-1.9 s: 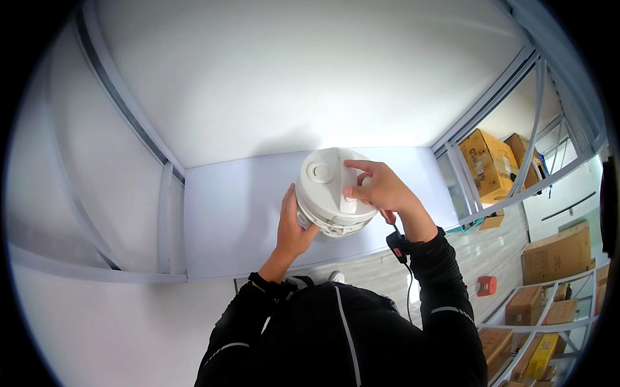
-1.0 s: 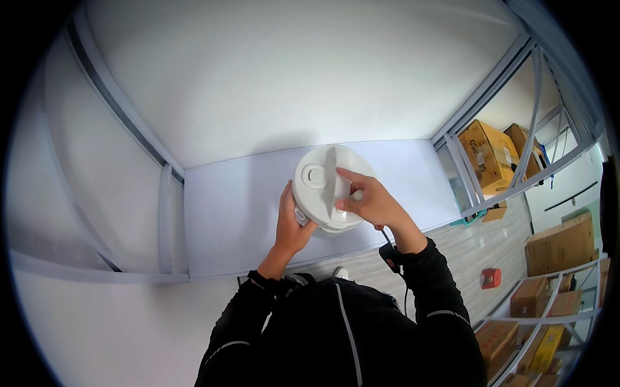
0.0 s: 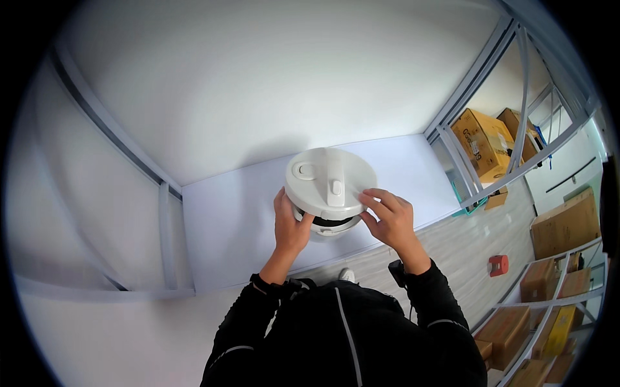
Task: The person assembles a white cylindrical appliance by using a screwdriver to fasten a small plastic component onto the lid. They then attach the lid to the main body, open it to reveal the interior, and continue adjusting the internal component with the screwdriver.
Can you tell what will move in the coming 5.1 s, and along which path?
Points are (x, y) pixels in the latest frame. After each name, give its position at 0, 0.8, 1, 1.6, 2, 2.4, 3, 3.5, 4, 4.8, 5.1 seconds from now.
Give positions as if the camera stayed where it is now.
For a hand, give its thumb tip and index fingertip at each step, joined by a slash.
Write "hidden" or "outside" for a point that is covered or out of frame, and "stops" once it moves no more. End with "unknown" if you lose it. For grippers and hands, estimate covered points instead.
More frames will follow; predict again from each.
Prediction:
white rice cooker body: (329, 215) (318, 212) (316, 213) (316, 211) (315, 213) (313, 213) (312, 212) (313, 210) (315, 210) (322, 212) (324, 222)
round white lid cover with handle: (330, 181) (337, 136) (341, 134) (340, 134) (340, 134) (340, 134) (340, 134) (340, 134) (340, 134) (337, 135) (321, 183)
red-handled screwdriver: hidden (394, 150) (396, 138) (394, 142) (416, 155) (329, 198) (326, 204) (325, 203) (331, 203) (385, 170) (381, 198)
left hand: (318, 209)/(292, 186) (278, 225)/(274, 190) (278, 224)/(275, 191) (277, 224)/(274, 192) (278, 225)/(274, 194) (278, 225)/(274, 192) (278, 228)/(274, 196) (278, 228)/(274, 196) (278, 228)/(273, 195) (282, 226)/(272, 196) (270, 223)/(255, 199)
right hand: (363, 213)/(361, 196) (365, 142)/(377, 131) (369, 131)/(380, 122) (365, 139)/(378, 121) (384, 147)/(410, 118) (323, 193)/(319, 183) (317, 200)/(314, 191) (323, 208)/(325, 175) (326, 207)/(325, 179) (367, 160)/(381, 142) (362, 198)/(363, 180)

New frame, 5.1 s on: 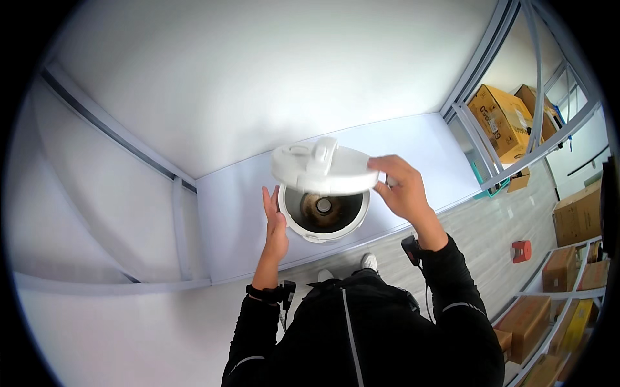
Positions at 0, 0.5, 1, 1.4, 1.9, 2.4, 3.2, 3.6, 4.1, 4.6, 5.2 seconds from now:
white rice cooker body: (324, 208) (328, 236) stops
round white lid cover with handle: (325, 167) (327, 190) (328, 192) (327, 193) (326, 193) (325, 191) (358, 179) (348, 181) (357, 206) (440, 181) (416, 189)
red-handled screwdriver: (390, 181) (391, 201) (387, 205) (381, 211) (379, 210) (378, 212) (416, 221) (415, 211) (432, 210) (466, 195) (490, 183)
small cream plastic valve cap: hidden hidden hidden hidden hidden hidden hidden hidden (321, 187) (418, 171) (402, 182)
left hand: (278, 210)/(264, 187) (302, 223)/(277, 185) (305, 228)/(278, 193) (294, 214)/(281, 190) (293, 213)/(280, 189) (299, 208)/(277, 185) (332, 238)/(298, 177) (334, 237)/(303, 188) (332, 229)/(314, 189) (413, 183)/(400, 155) (402, 188)/(387, 172)
right hand: (370, 181)/(370, 162) (374, 205)/(372, 184) (381, 205)/(372, 184) (358, 207)/(372, 184) (357, 205)/(369, 181) (356, 207)/(373, 178) (399, 203)/(407, 168) (394, 204)/(396, 172) (413, 210)/(418, 204) (472, 184)/(474, 167) (494, 176)/(492, 173)

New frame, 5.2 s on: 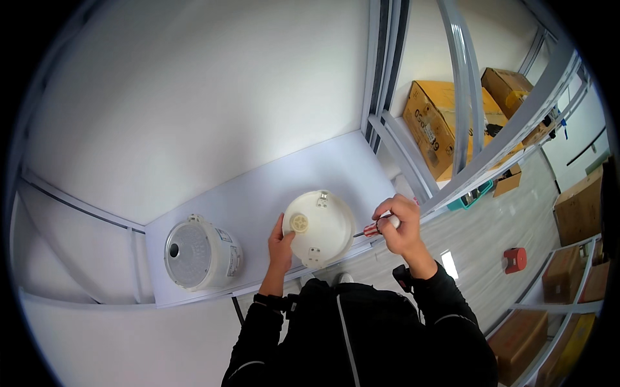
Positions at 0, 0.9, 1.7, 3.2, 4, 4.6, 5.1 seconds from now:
round white lid cover with handle: (319, 228) (308, 220) (311, 224) (311, 217) stops
red-handled screwdriver: (378, 227) (366, 215) (370, 208) hidden hidden hidden (411, 236)
small cream plastic valve cap: (299, 223) (289, 217) (329, 215) (372, 205) stops
thin white sealing ring: hidden hidden hidden hidden (332, 219) (340, 211) (367, 225)
left hand: (294, 231)/(283, 213) (337, 233)/(324, 215) (331, 246)/(319, 232) (327, 242)/(321, 217) stops
right hand: (386, 216)/(381, 213) (363, 218)/(372, 208) (358, 212)/(356, 200) (372, 211)/(375, 203) (335, 235)/(335, 228) (345, 220)/(346, 219) (371, 232)/(373, 232)

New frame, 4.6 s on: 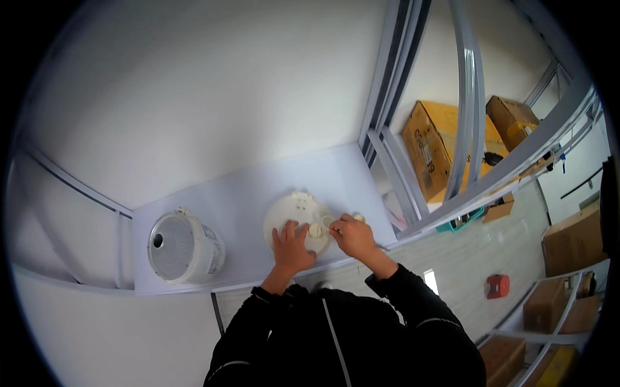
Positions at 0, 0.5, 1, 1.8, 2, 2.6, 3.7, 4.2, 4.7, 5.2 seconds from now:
red-handled screwdriver: hidden (395, 254) (383, 244) (352, 220) (346, 217) (338, 221) (334, 220) (327, 219) (328, 224) (328, 228)
thin white sealing ring: (327, 223) (352, 239) hidden hidden hidden hidden hidden hidden hidden hidden
left hand: (310, 253)/(306, 226) (310, 253)/(305, 226) (312, 252)/(305, 224) (317, 243)/(310, 226) (318, 246)/(313, 223) (319, 248)/(318, 224) (320, 247)/(318, 224) stops
right hand: (332, 232)/(333, 231) (356, 246)/(358, 246) (359, 239)/(358, 235) (353, 218)/(357, 203) (345, 219)/(349, 207) (336, 222)/(341, 212) (333, 218)/(340, 208) (332, 224)/(335, 213) (334, 226)/(335, 215) (330, 230)/(331, 212)

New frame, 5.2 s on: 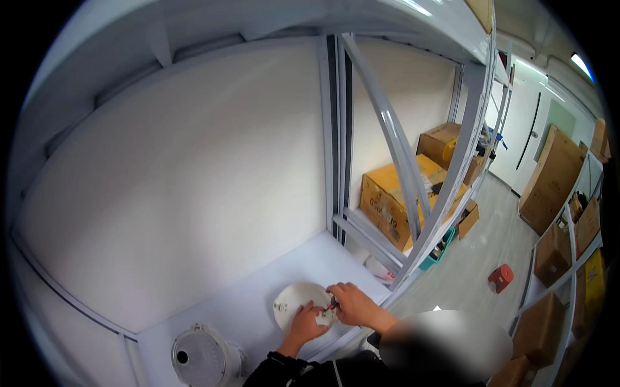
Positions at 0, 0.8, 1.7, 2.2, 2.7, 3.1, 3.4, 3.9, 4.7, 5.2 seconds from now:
red-handled screwdriver: (332, 305) (331, 305) (332, 305) (336, 308) (328, 302) (338, 295) (358, 285) (392, 282) (380, 277) (344, 302)
left hand: (325, 327)/(323, 310) (326, 327)/(325, 309) (325, 316)/(323, 312) (325, 317)/(324, 312) (324, 312)/(321, 309) (323, 310)/(321, 309) (327, 309)/(326, 308) (356, 301)/(356, 301) (325, 323)/(325, 316) (332, 330)/(323, 311)
right hand: (334, 306)/(330, 292) (332, 305)/(329, 292) (333, 307)/(328, 293) (340, 308)/(340, 295) (327, 308)/(324, 290) (335, 300)/(336, 283) (356, 290)/(362, 274) (392, 288)/(394, 270) (379, 280)/(383, 263) (341, 306)/(346, 292)

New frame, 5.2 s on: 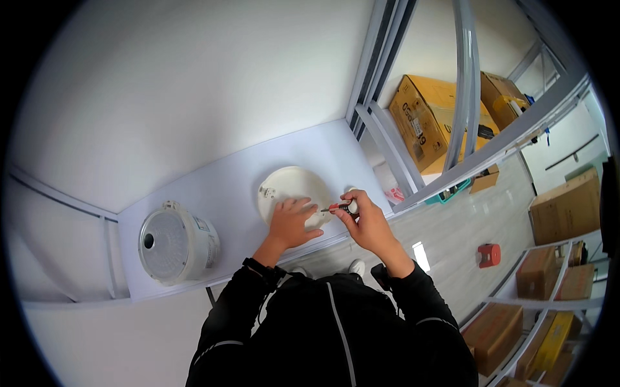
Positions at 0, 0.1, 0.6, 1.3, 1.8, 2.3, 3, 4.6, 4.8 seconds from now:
red-handled screwdriver: (341, 207) (341, 205) (332, 208) (334, 208) (330, 211) (325, 212) (327, 211) (335, 207) (333, 210)
left hand: (319, 233)/(315, 208) (319, 233)/(315, 207) (319, 236)/(317, 210) (317, 237)/(318, 211) (318, 237)/(317, 210) (316, 238)/(316, 212) (315, 238)/(314, 213) (312, 215)/(311, 210) (310, 208)/(308, 206)
right hand: (337, 211)/(348, 196) (336, 210)/(347, 196) (326, 210)/(339, 198) (329, 208)/(346, 200) (334, 219)/(336, 197) (326, 215)/(330, 195) (325, 214)/(332, 195) (328, 212)/(338, 198) (329, 217)/(338, 202)

